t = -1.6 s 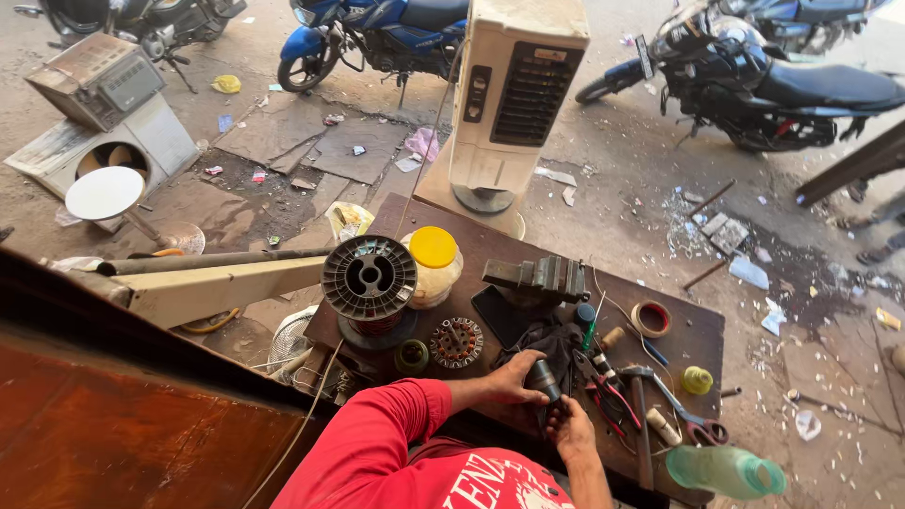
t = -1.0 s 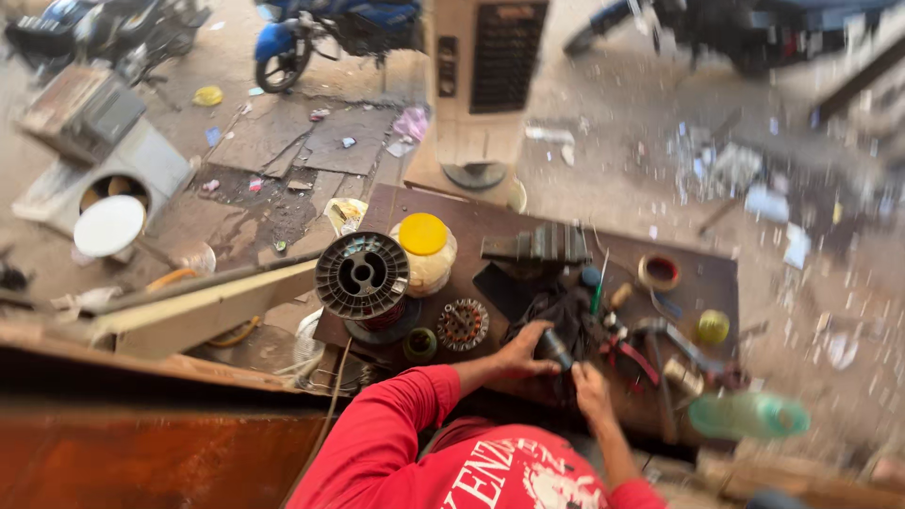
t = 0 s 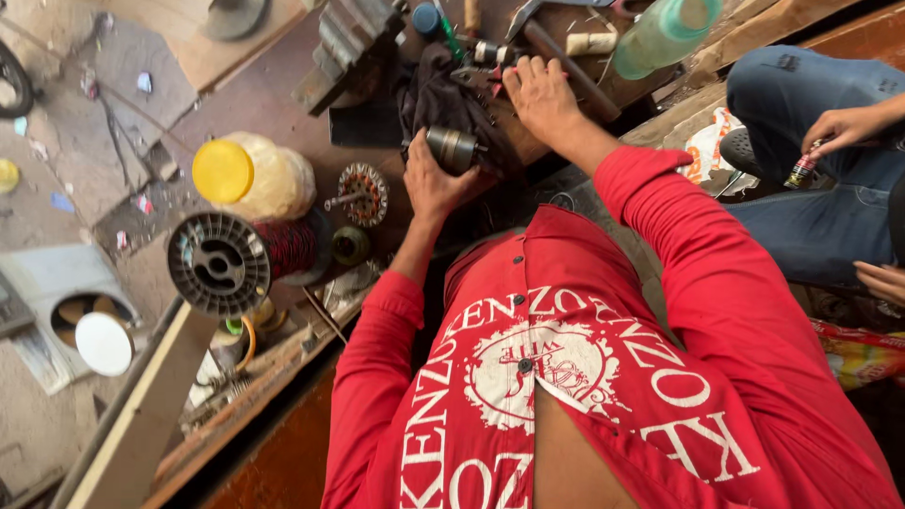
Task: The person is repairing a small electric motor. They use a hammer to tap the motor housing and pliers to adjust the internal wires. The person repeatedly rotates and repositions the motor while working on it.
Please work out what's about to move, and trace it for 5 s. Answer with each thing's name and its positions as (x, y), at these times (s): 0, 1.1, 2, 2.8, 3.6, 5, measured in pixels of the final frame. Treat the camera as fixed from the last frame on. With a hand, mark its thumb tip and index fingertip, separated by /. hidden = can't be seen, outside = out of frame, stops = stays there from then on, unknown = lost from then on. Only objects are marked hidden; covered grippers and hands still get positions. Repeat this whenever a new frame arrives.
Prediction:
small cylindrical electric motor: (451, 148) (416, 160) (407, 139) (412, 134) (414, 133) (420, 138)
red-handled pliers: (495, 82) (520, 95) (502, 163) (507, 140) stops
left hand: (480, 164)/(421, 118) (434, 176)/(384, 143) (434, 163)/(360, 119) (439, 154)/(370, 107) (441, 154)/(374, 106) (449, 160)/(389, 112)
right hand: (512, 86)/(504, 59) (550, 130)/(532, 112) (546, 194)/(521, 167) (544, 167)/(522, 138) (544, 160)/(525, 138) (533, 170)/(523, 146)

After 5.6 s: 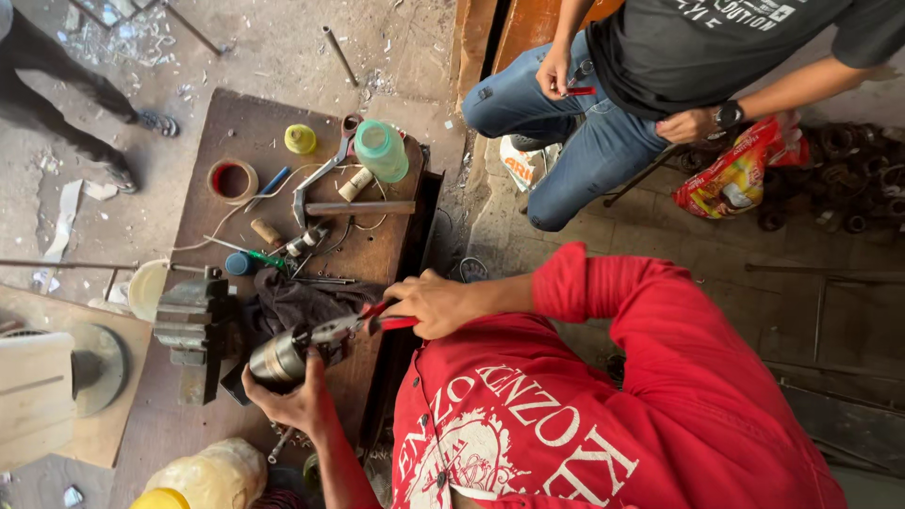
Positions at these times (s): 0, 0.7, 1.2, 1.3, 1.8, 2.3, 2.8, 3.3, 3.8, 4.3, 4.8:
small cylindrical electric motor: (280, 361) (301, 355) (309, 343) (308, 340) (296, 343) (305, 331) stops
red-handled pliers: (363, 321) (383, 312) (395, 307) (394, 304) (403, 289) (391, 287) (391, 284) (380, 292) (385, 292) (379, 297) (402, 302)
left hand: (309, 352)/(249, 362) (311, 348)/(271, 353) (303, 342)/(285, 346) (302, 339)/(284, 345) (310, 329)/(284, 340) (319, 322)/(279, 343) (327, 318)/(270, 344) (324, 325)/(262, 351) (330, 325)/(264, 349) (323, 327)/(267, 348) (333, 328)/(269, 346)
right hand: (419, 329)/(386, 321) (441, 316)/(403, 309) (443, 298)/(409, 296) (443, 294)/(410, 292) (441, 281)/(415, 282) (420, 270)/(406, 267) (429, 269)/(411, 270) (410, 272)/(391, 274) (425, 280)/(398, 280) (414, 276)/(391, 278) (433, 300)/(417, 305)

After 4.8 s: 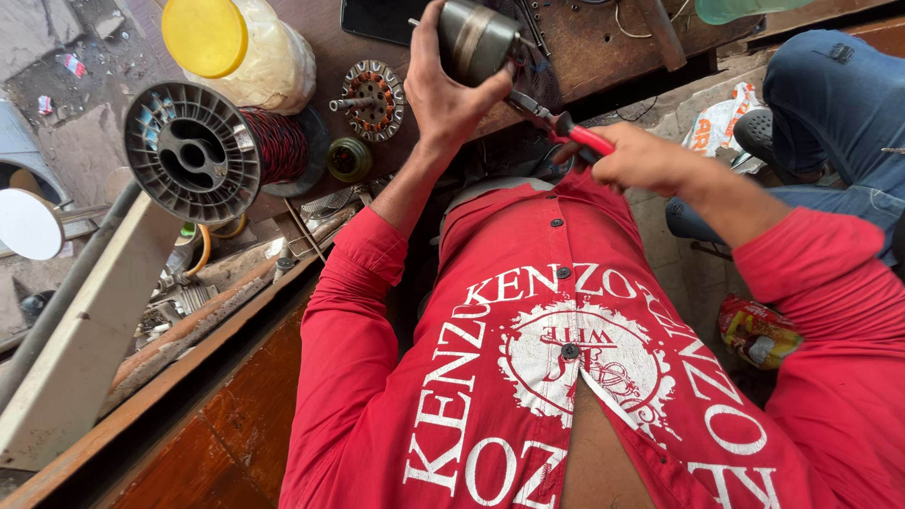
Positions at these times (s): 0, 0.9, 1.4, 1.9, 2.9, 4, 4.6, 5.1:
small cylindrical electric motor: (475, 42) (464, 46) (432, 43) (453, 57) (490, 76) (476, 57) (549, 5) (535, 42)
red-handled pliers: (560, 127) (571, 129) (593, 62) (600, 32) (600, 32) (633, 4) (590, 93) (704, 69)
left hand: (502, 69)/(438, 3) (493, 73)/(429, 3) (383, 32)/(441, 17) (406, 22)/(514, 21) (423, 31)/(538, 46) (454, 54)/(449, 32) (537, 9)/(501, 22) (519, 37)/(505, 9)
right hand: (584, 161)/(564, 146) (596, 170)/(571, 131) (612, 100)/(608, 69) (526, 107)/(546, 61) (552, 112)/(543, 95) (621, 56)/(642, 11) (598, 154)/(591, 123) (678, 108)/(691, 80)

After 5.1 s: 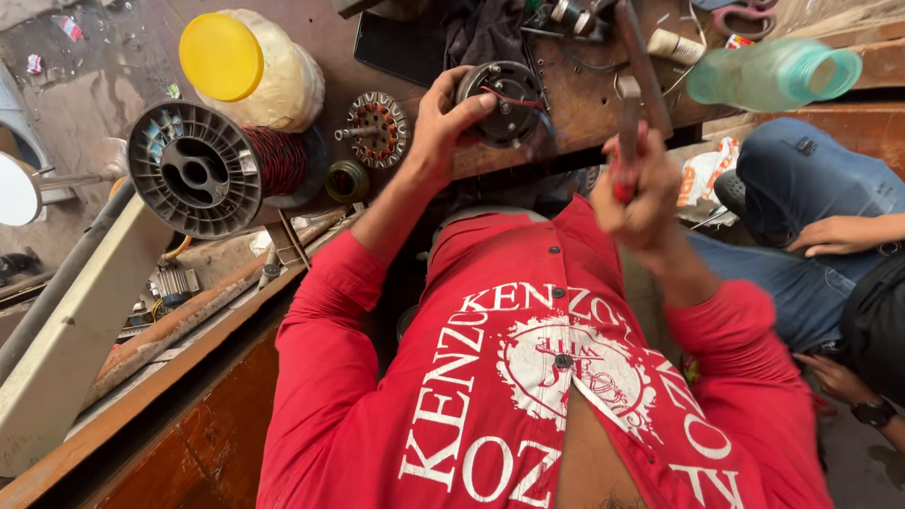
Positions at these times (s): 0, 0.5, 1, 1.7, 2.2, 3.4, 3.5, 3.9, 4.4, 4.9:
small cylindrical electric motor: (499, 103) (497, 137) (542, 112) (479, 127) (468, 113) (470, 105) (471, 107) (476, 87) (496, 70) (511, 67)
red-handled pliers: (626, 148) (594, 146) (567, 85) (530, 89) (617, 177) (603, 133) (548, 107) (595, 76) (610, 80) (610, 80)
left hand: (484, 101)/(479, 71) (491, 144)/(485, 98) (522, 174)/(563, 116) (430, 108)/(490, 106) (397, 106)/(475, 86) (421, 122)/(450, 90) (428, 125)/(454, 86) (477, 116)/(448, 61) (521, 99)/(459, 37) (542, 100)/(482, 26)
right hand: (606, 176)/(616, 156) (589, 157)/(586, 114) (592, 125)/(549, 111) (531, 152)/(540, 77) (585, 190)/(628, 129) (581, 145)/(588, 115) (560, 159)/(565, 116) (583, 113)/(607, 82) (534, 128)/(547, 103) (540, 113)/(541, 113)

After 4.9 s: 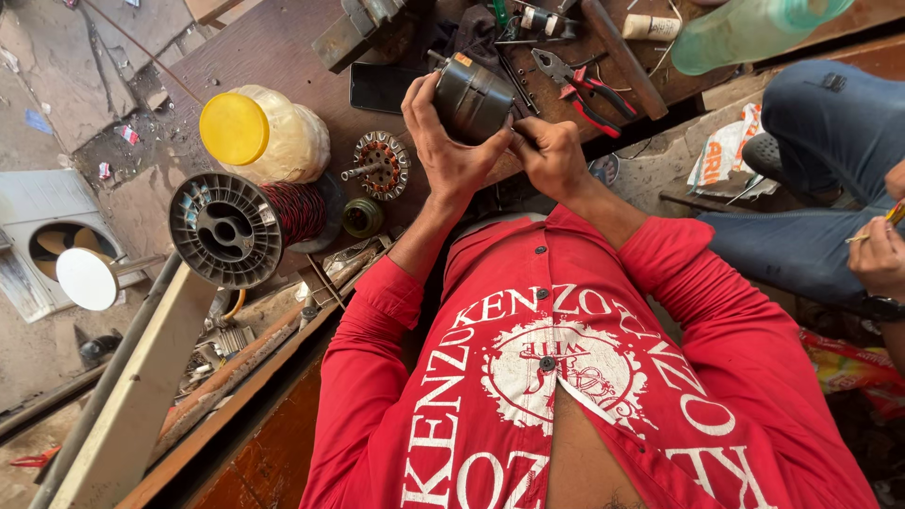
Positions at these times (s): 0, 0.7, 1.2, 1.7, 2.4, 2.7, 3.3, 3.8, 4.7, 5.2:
small cylindrical electric motor: (472, 99) (468, 122) (444, 147) (435, 162) (447, 169) (438, 176) (448, 160) (448, 144) (442, 81) (454, 75)
red-handled pliers: (580, 89) (580, 89) (572, 77) (573, 70) (537, 199) (520, 163) (547, 178) (493, 184) (584, 77) (584, 77)
left hand: (504, 122)/(435, 72) (432, 137)/(480, 117) (406, 143)/(451, 124) (396, 155)/(448, 136) (412, 158)/(465, 153) (408, 160)/(460, 157) (415, 145)/(464, 140) (415, 132)/(463, 127) (429, 87)/(435, 68) (434, 89)/(448, 60)
right hand: (509, 132)/(511, 132) (515, 169)/(511, 187) (588, 112)/(581, 44) (587, 102)/(576, 36) (505, 198)/(476, 169) (497, 184)/(475, 140) (523, 190)/(511, 127) (515, 193)/(472, 161) (498, 121)/(507, 92) (510, 99)/(505, 121)

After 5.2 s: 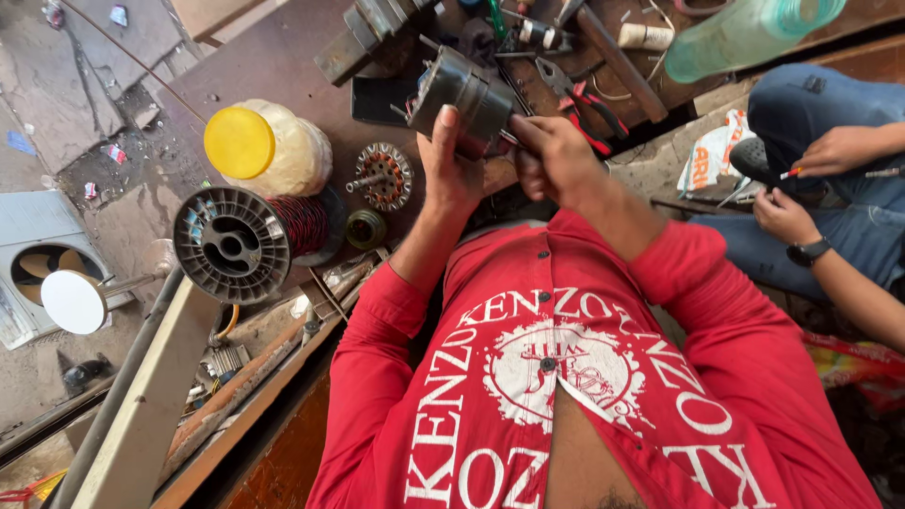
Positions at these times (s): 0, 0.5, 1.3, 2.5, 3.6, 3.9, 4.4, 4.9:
small cylindrical electric motor: (461, 102) (450, 101) (456, 102) (442, 158) (449, 155) (461, 151) (467, 101) (465, 106)
red-handled pliers: (578, 102) (578, 102) (578, 102) (484, 195) (554, 103) (559, 104) (569, 107) (569, 107)
left hand: (445, 116)/(455, 88) (430, 115)/(445, 85) (433, 116)/(442, 89) (407, 154)/(452, 138) (417, 159)/(453, 136) (422, 141)/(448, 125) (439, 106)/(457, 90) (433, 112)/(457, 95)
right hand: (512, 123)/(507, 141) (508, 124)/(504, 142) (495, 150)/(508, 132) (523, 221)/(520, 206) (550, 119)/(572, 91) (549, 133)/(552, 136) (513, 134)/(515, 125) (508, 140)/(508, 141)

